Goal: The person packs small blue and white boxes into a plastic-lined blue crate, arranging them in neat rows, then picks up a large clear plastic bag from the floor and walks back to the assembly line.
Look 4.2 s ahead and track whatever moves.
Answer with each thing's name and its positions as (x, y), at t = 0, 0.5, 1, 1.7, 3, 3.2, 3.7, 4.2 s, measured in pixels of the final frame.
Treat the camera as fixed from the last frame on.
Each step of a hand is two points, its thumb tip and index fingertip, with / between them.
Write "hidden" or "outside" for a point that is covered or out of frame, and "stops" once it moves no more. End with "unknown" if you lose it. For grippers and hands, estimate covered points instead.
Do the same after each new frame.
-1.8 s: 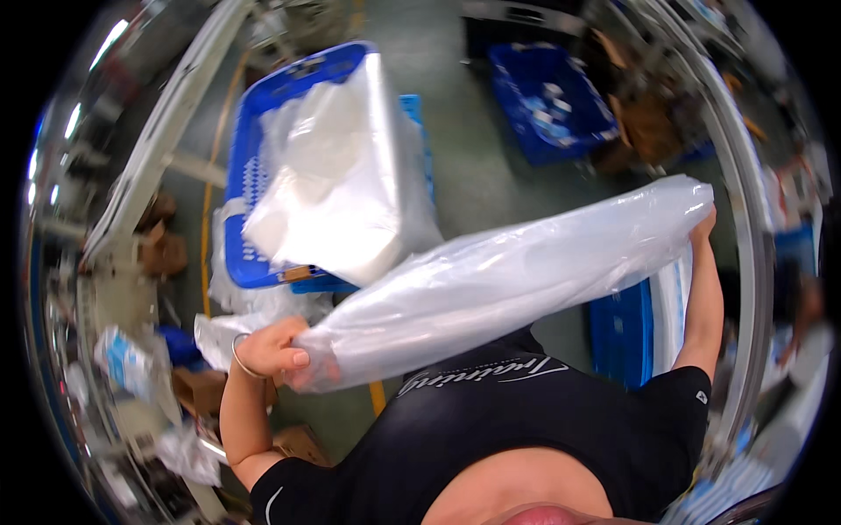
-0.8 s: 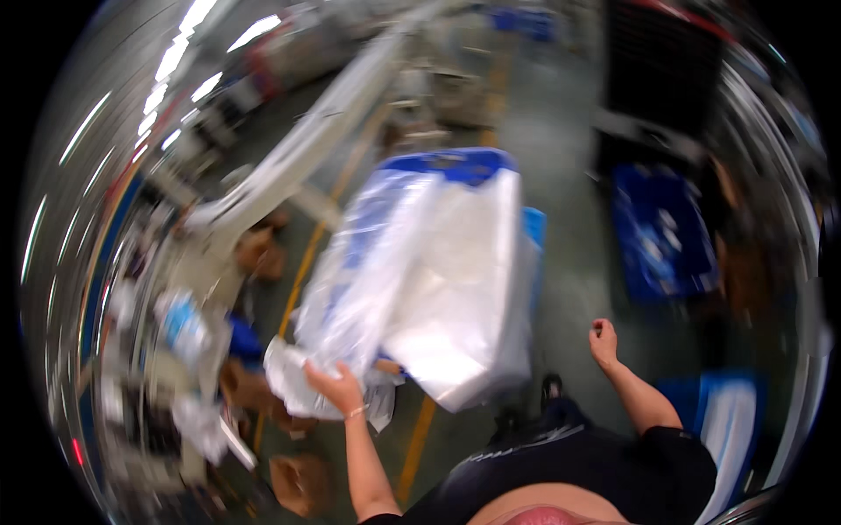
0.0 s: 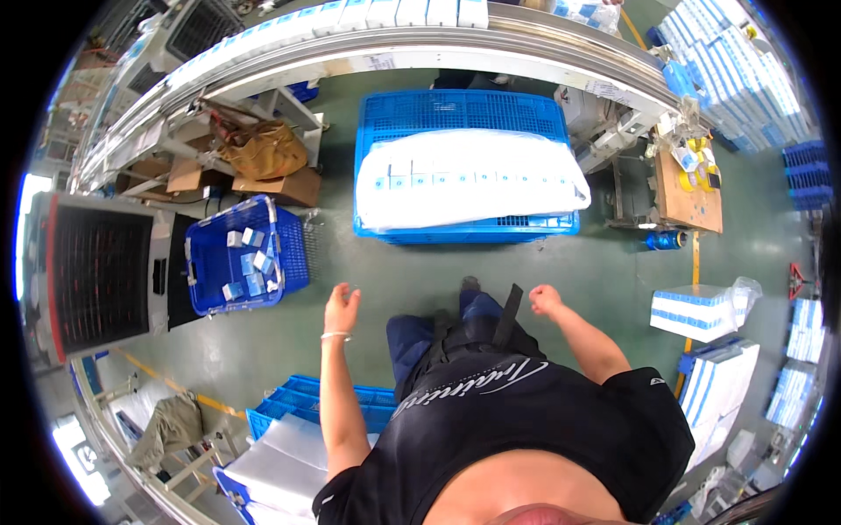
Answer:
large clear plastic liner bag: (470, 177) (477, 179) (474, 165) (476, 165) (466, 168) (465, 167) (461, 144) (453, 153)
row of five blue and white boxes: hidden hidden hidden hidden hidden hidden (358, 16) (395, 19)
left hand: (358, 291)/(345, 285) (378, 211)/(364, 216) (343, 160)/(324, 164) (411, 155)/(412, 144) (392, 174)/(384, 177) (389, 184)/(384, 187) (365, 137)/(359, 135) (363, 17)/(336, 23)
right hand: (530, 294)/(530, 295) (576, 217)/(593, 211) (588, 182)/(596, 184) (532, 149)/(530, 134) (530, 210)/(538, 206) (523, 204)/(529, 200) (484, 129)/(485, 121) (450, 14)/(474, 18)

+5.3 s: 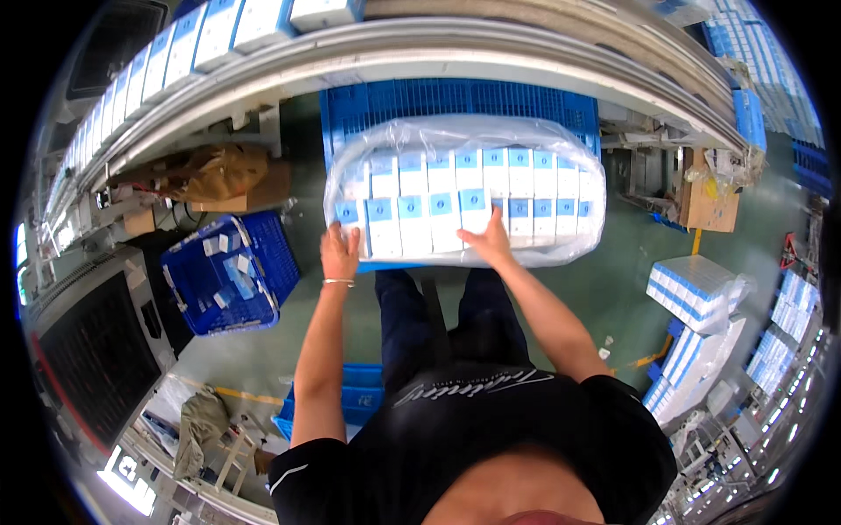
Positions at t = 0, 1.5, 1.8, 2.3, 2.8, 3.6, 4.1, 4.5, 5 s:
large clear plastic liner bag: (465, 192) (465, 192) (465, 192) (465, 192) (465, 192) (465, 192) (479, 213) (490, 222) (497, 210)
row of five blue and white boxes: hidden hidden (137, 83) (207, 40) outside (541, 221) (534, 219) (520, 218) (540, 223)
left hand: (356, 225)/(336, 215) (388, 255)/(374, 223) (327, 219)/(302, 193) (167, 65)/(141, 93) (249, 7)/(205, 30) (514, 233)/(475, 208) (551, 240)/(555, 213) (584, 253)/(593, 217) (522, 214)/(524, 188)
right hand: (457, 225)/(486, 200) (456, 246)/(476, 218) (475, 232)/(510, 207) (470, 159)/(479, 136) outside (590, 227)/(600, 215) (592, 221)/(592, 215) (598, 224)/(595, 221) (617, 200)/(632, 183)

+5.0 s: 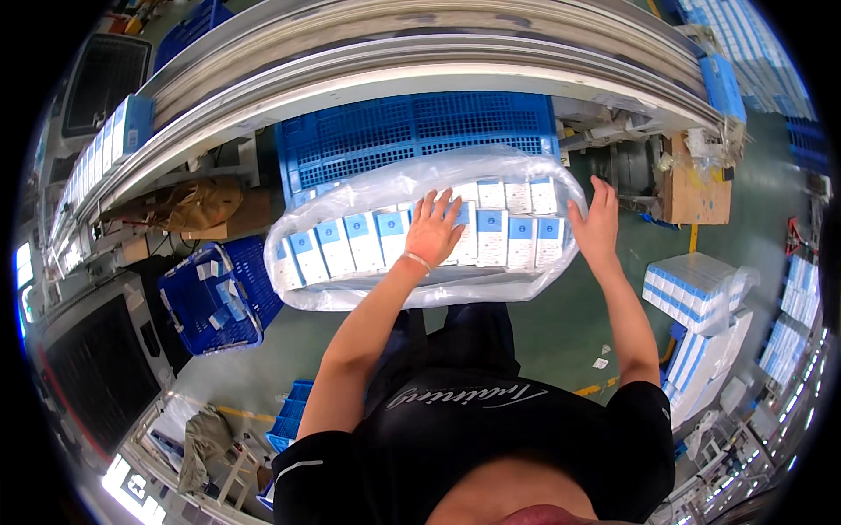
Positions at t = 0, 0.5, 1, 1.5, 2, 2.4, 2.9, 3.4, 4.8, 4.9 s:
large clear plastic liner bag: (427, 230) (416, 238) (411, 237) (404, 235) (393, 238) (399, 228) (408, 218) (401, 219) (309, 226) (309, 226)
row of five blue and white boxes: (335, 247) (335, 247) (336, 247) (321, 265) (347, 262) (347, 254) (347, 251) (354, 254) stops
row of five blue and white boxes: (490, 239) (497, 246) (500, 238) (500, 238) (500, 238) (500, 238) (494, 237) (464, 238) stops
row of five blue and white boxes: hidden hidden hidden hidden hidden hidden hidden (119, 136) (238, 49) (266, 49)
left hand: (466, 231)/(466, 204) (414, 228)/(402, 204) (293, 235)/(266, 227) (289, 234)/(286, 240) (267, 237)/(263, 243) (277, 214)/(267, 176) (323, 230)/(315, 217) (320, 208)/(305, 182) (166, 83)/(143, 99) (166, 111)/(127, 121)
right hand: (568, 205)/(584, 185) (460, 225)/(460, 200) (355, 231)/(355, 206) (301, 252)/(304, 230) (301, 273)/(306, 240) (314, 265)/(310, 231) (414, 216)/(427, 199) (504, 226)/(526, 214) (254, 37)/outside (279, 47)/outside

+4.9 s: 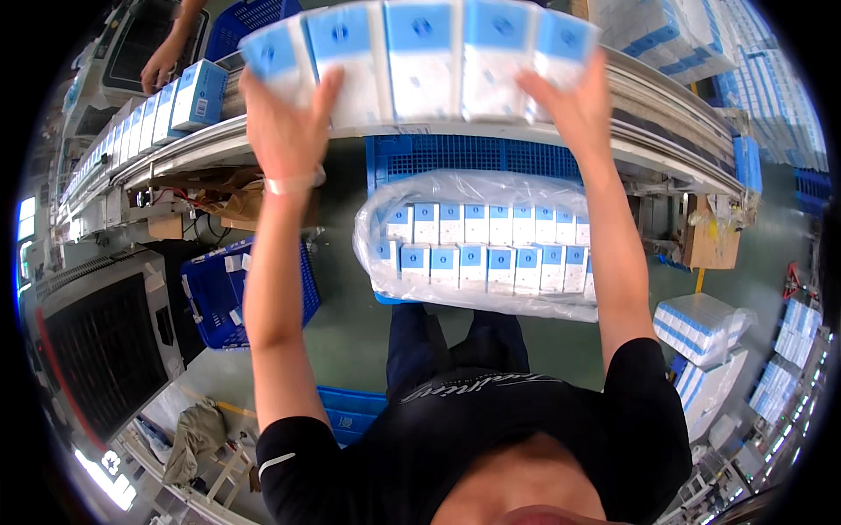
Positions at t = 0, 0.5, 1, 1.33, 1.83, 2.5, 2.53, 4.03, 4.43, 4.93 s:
large clear plastic liner bag: (484, 244) (484, 244) (513, 240) (517, 247) (492, 242) stops
row of five blue and white boxes: (423, 59) (451, 229) (444, 227) (447, 229) (437, 226) (448, 223) (450, 223) (454, 233) stops
row of five blue and white boxes: hidden hidden hidden hidden hidden (156, 118) (156, 118) (219, 90) (261, 79) (333, 54)
left hand: (341, 82)/(263, 73) (399, 222)/(368, 205) (386, 207)/(385, 194) (436, 205)/(440, 183) (513, 253)/(513, 232) (519, 248)/(527, 223) (518, 246)/(526, 221) (341, 64)/(323, 49) (201, 95)/(177, 110) (272, 53)/(228, 65)
right hand: (510, 82)/(552, 48) (492, 239)/(515, 207) (482, 243)/(518, 214) (499, 241)/(526, 215) (537, 276)/(542, 259) (572, 259)/(582, 240) (572, 257)/(583, 238) (491, 73)/(499, 82) (492, 73)/(496, 77) (427, 41)/(460, 42)

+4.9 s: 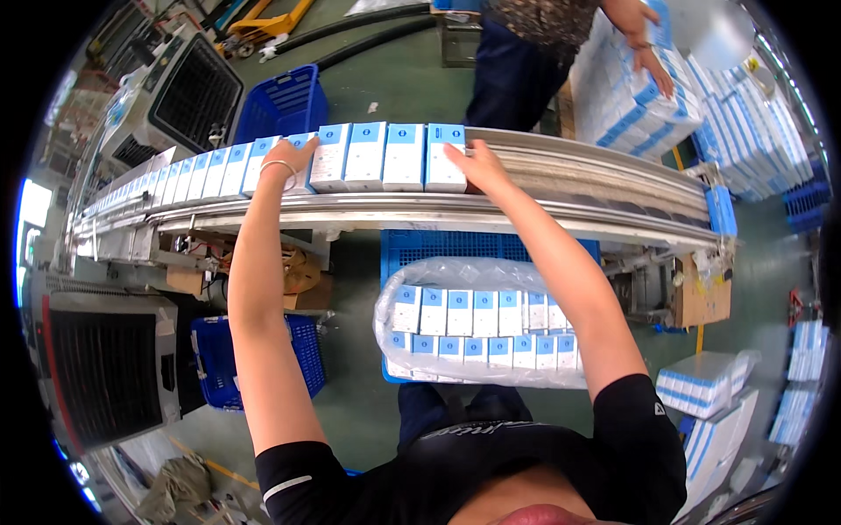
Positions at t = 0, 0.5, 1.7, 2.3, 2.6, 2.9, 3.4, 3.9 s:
large clear plastic liner bag: (484, 322) (484, 322) (484, 322) (484, 322) (484, 322) (484, 322) (495, 335) (519, 322)
row of five blue and white boxes: (367, 156) (444, 155) (582, 180) (572, 315) (582, 306) (570, 305) (566, 316) (554, 308)
left hand: (317, 146)/(278, 146) (398, 148)/(345, 143) (530, 176)/(474, 143) (523, 354)/(466, 317) (547, 324)/(510, 300) (538, 319)/(505, 302) (586, 299)/(571, 279) (592, 309)/(579, 284)
right hand: (440, 153)/(465, 152) (553, 150)/(559, 146) (615, 198)/(632, 175) (584, 339)/(610, 301) (595, 317)/(606, 294) (596, 314)/(609, 293) (597, 311)/(593, 304) (616, 287)/(618, 283)

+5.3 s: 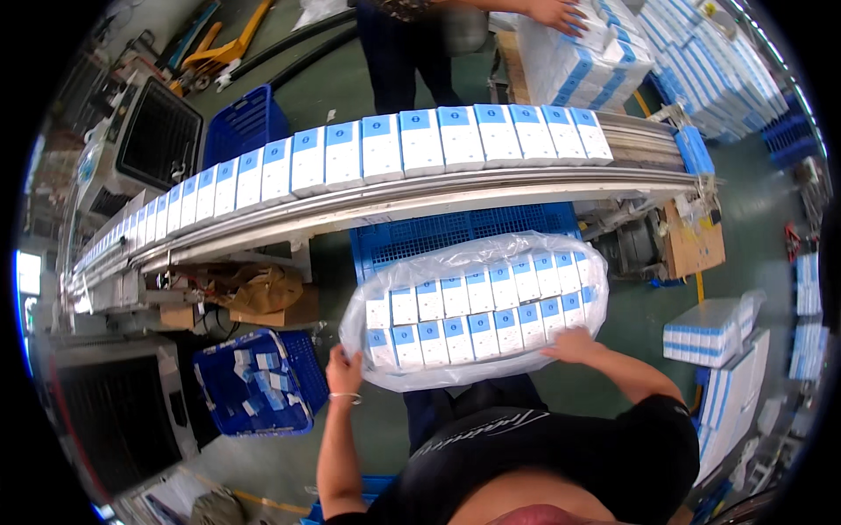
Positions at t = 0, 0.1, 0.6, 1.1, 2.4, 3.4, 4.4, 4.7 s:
long row of blue and white boxes: (460, 138) (460, 138) (477, 136) (500, 135) (489, 344) (496, 339) stops
long row of blue and white boxes: hidden hidden hidden hidden hidden (330, 155) (416, 144) (445, 140)
left hand: (364, 349)/(344, 341) (341, 325)/(318, 315) (358, 149)/(323, 131) (405, 150)/(368, 126) (362, 345)/(341, 333) (412, 343)/(406, 318) (283, 173)/(259, 165) (329, 163)/(293, 146)
right hand: (549, 349)/(550, 337) (584, 325)/(582, 314) (591, 138)/(600, 128) (597, 141)/(607, 127) (607, 313)/(608, 299) (534, 307)/(531, 283) (552, 140)/(566, 130) (554, 136)/(574, 119)

